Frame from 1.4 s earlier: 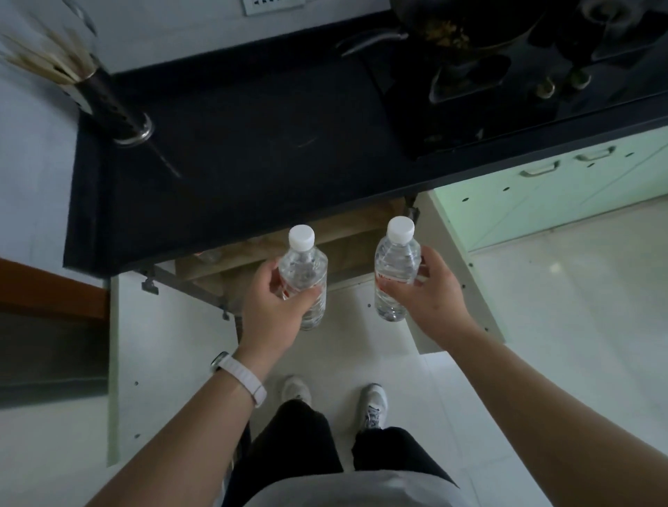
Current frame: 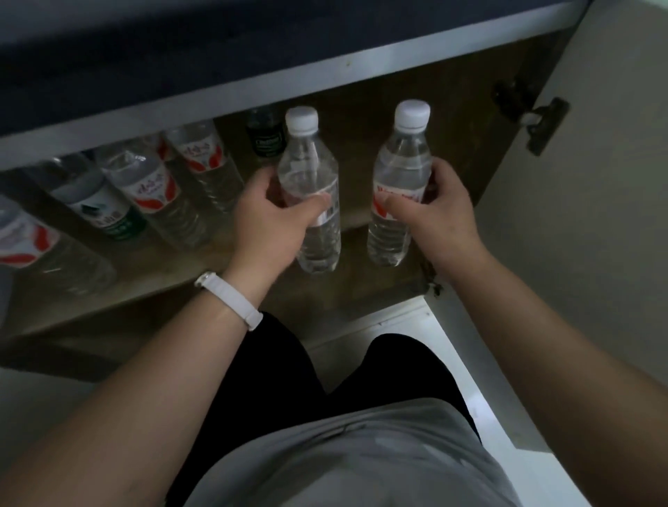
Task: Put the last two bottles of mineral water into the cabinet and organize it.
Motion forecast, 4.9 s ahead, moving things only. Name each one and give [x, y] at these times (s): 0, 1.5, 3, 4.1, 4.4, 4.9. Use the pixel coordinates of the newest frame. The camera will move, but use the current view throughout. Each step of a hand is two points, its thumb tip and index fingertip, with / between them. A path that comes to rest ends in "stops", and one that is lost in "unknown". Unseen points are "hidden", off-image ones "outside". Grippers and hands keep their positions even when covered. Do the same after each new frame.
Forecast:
clear water bottle with red-white label: [310, 193] [339, 124] [368, 119] stops
clear water bottle with red-white label: [400, 186] [399, 112] [411, 111] stops
water bottle with dark green label: [266, 136] [266, 136] [266, 136] [319, 124] [316, 126] [314, 132]
clear water bottle with red-white label: [207, 162] [207, 162] [207, 162] [255, 135] [257, 137] [258, 141]
left hand: [327, 195]/[305, 171] [364, 150]/[328, 136] [265, 191]/[213, 179] [276, 161]/[244, 153] [287, 164]/[247, 159] [279, 198]/[241, 153]
right hand: [381, 197]/[404, 164] [382, 153]/[406, 125] [299, 181]/[313, 151] [300, 157]/[328, 126] [300, 157]/[325, 127] [302, 182]/[324, 140]

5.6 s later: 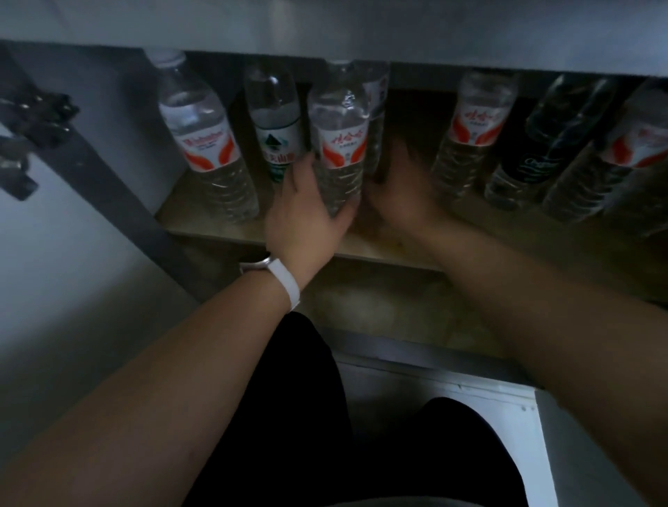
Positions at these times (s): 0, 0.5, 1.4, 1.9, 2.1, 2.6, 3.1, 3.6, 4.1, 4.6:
clear water bottle with red-white label: [340, 141] [341, 137] [342, 118] stops
clear water bottle with red-white label: [375, 113] [377, 109] [402, 128] [404, 120] [403, 122] stops
water bottle with green-white mountain label: [277, 131] [277, 131] [277, 131] [277, 131] [277, 131] [277, 131] [279, 127] [278, 120] [276, 117] [262, 127]
clear water bottle with red Wahaha label: [207, 144] [207, 144] [207, 144] [207, 144] [207, 144] [207, 144] [215, 133] [206, 109] [198, 104] [190, 109]
left hand: [358, 195]/[315, 156] [361, 175]/[314, 131] [368, 129]/[325, 106] [363, 139]/[321, 106] [366, 142]/[321, 108] [268, 202]/[227, 169] [258, 171]/[192, 150] [233, 132]/[195, 112] [232, 132]/[195, 107] [259, 204]/[248, 165]
right hand: [352, 172]/[372, 139] [344, 128]/[373, 115] [371, 160]/[399, 138] [376, 152]/[410, 133] [371, 158]/[402, 139] [324, 186]/[352, 147] [261, 170]/[293, 125] [263, 154]/[294, 126] [260, 152]/[296, 123] [273, 193]/[289, 160]

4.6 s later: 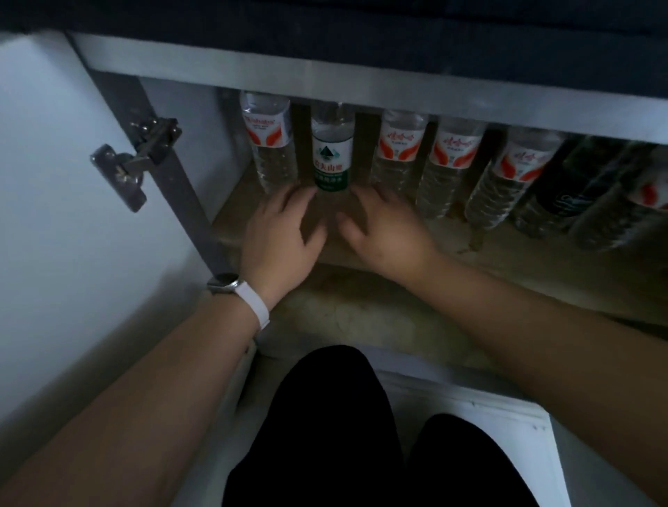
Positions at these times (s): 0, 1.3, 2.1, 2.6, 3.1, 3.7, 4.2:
pale green cabinet door: [89, 261] [89, 261] [41, 388] [135, 338] [254, 266] [390, 149] hidden

